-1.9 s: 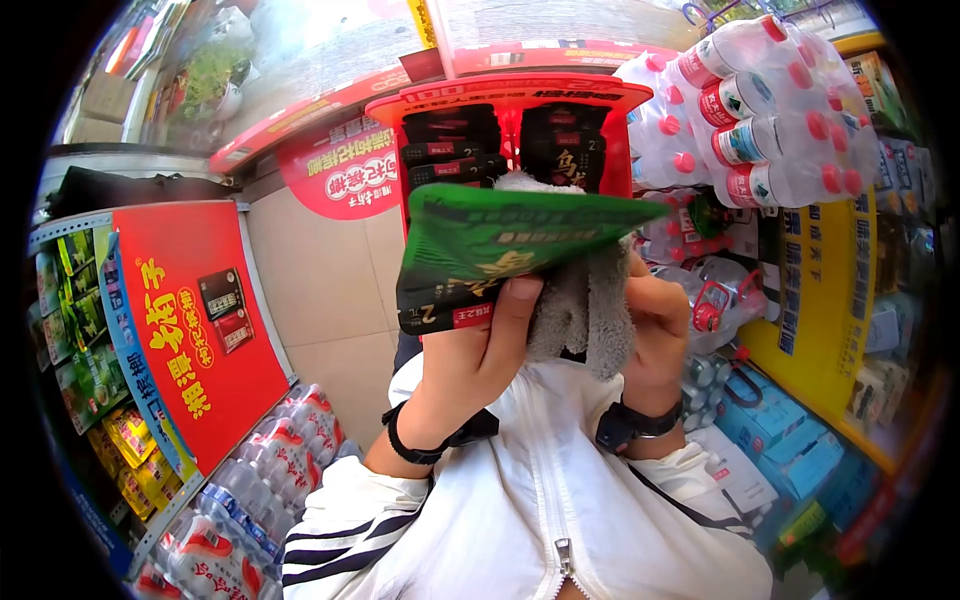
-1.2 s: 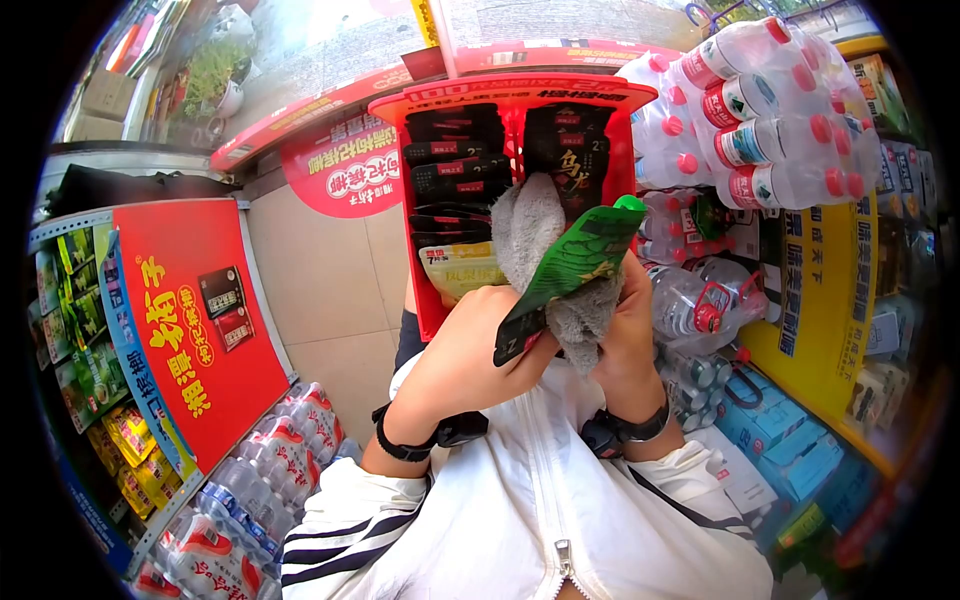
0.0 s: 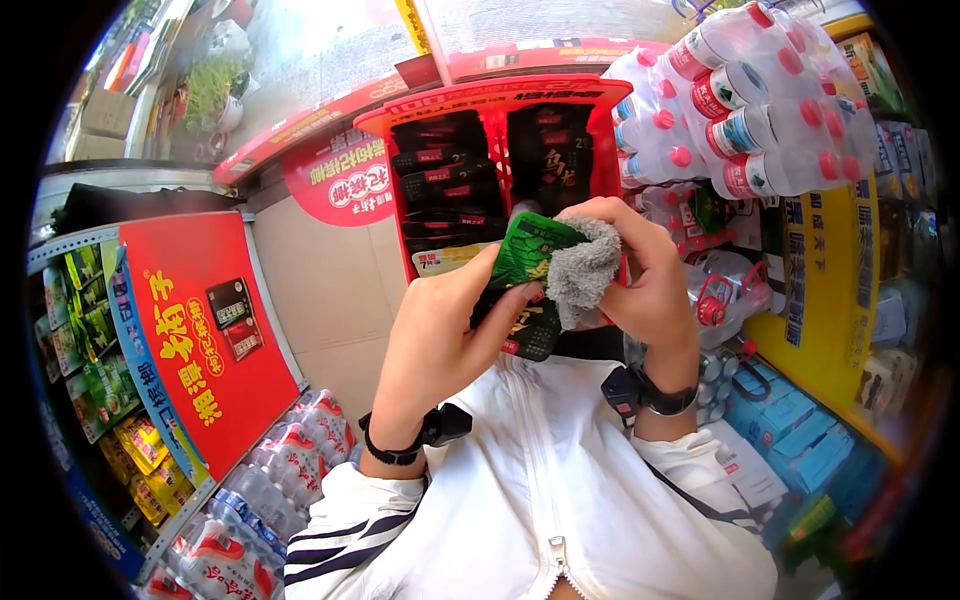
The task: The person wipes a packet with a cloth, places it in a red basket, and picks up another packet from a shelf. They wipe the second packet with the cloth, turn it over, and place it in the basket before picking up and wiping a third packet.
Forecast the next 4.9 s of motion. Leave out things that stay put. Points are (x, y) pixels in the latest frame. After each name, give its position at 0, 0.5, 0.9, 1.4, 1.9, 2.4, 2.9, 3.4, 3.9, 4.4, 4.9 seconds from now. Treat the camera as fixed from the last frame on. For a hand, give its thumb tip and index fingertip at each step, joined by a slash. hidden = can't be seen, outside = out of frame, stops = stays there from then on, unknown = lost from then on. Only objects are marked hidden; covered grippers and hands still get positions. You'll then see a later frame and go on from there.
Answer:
green and black snack packet: (528, 273) (568, 262) (493, 319) (534, 291) (532, 294) (520, 219) (440, 250) (573, 189) (593, 205) (553, 166) (553, 166)
gray cloth: (582, 270) (644, 238) (579, 244) (654, 220) (681, 204) (594, 244) (683, 214) (780, 301) (777, 299) (764, 298) (634, 265)
left hand: (533, 286)/(533, 258) (581, 280)/(577, 253) (520, 293)/(525, 259) (564, 300)/(577, 280) (515, 310)/(521, 291) (527, 297)/(546, 287) (462, 288)/(470, 280) (544, 212)/(549, 185) (608, 198)/(629, 171) (579, 239)/(594, 217) (576, 249)/(600, 216)
right hand: (567, 263)/(562, 214) (630, 217)/(636, 223) (574, 264)/(587, 208) (649, 188)/(633, 165) (699, 171)/(664, 172) (573, 252)/(568, 172) (742, 169)/(708, 163) (861, 306)/(833, 300) (844, 300)/(818, 298) (831, 287)/(804, 293) (635, 230)/(625, 233)

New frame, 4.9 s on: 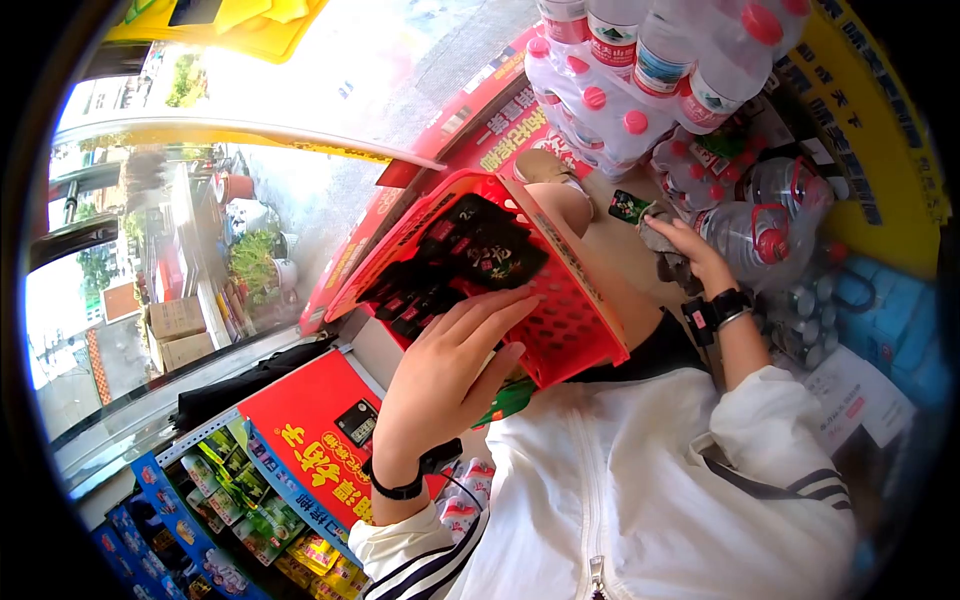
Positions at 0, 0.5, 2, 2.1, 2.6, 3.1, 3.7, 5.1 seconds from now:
gray cloth: (667, 247) (644, 242) (737, 317) (706, 350) (676, 288) (760, 228) (551, 314) (518, 340)
green and black snack packet: (629, 207) (629, 207) (600, 291) (573, 325) (474, 364) (436, 361) (412, 363) (510, 359)
left hand: (513, 342)/(525, 296) (393, 367)/(404, 344) (459, 457)/(411, 397) (464, 459)/(398, 394) (443, 375)/(471, 364) (406, 377)/(441, 361) (389, 391)/(432, 371) (501, 396)/(490, 365)
right hand: (648, 214)/(645, 219) (633, 233)/(631, 231) (698, 327)/(663, 282) (679, 366)/(642, 316) (825, 232)/(676, 178) (856, 244)/(766, 136) (658, 452)/(564, 250) (517, 361)/(511, 280)

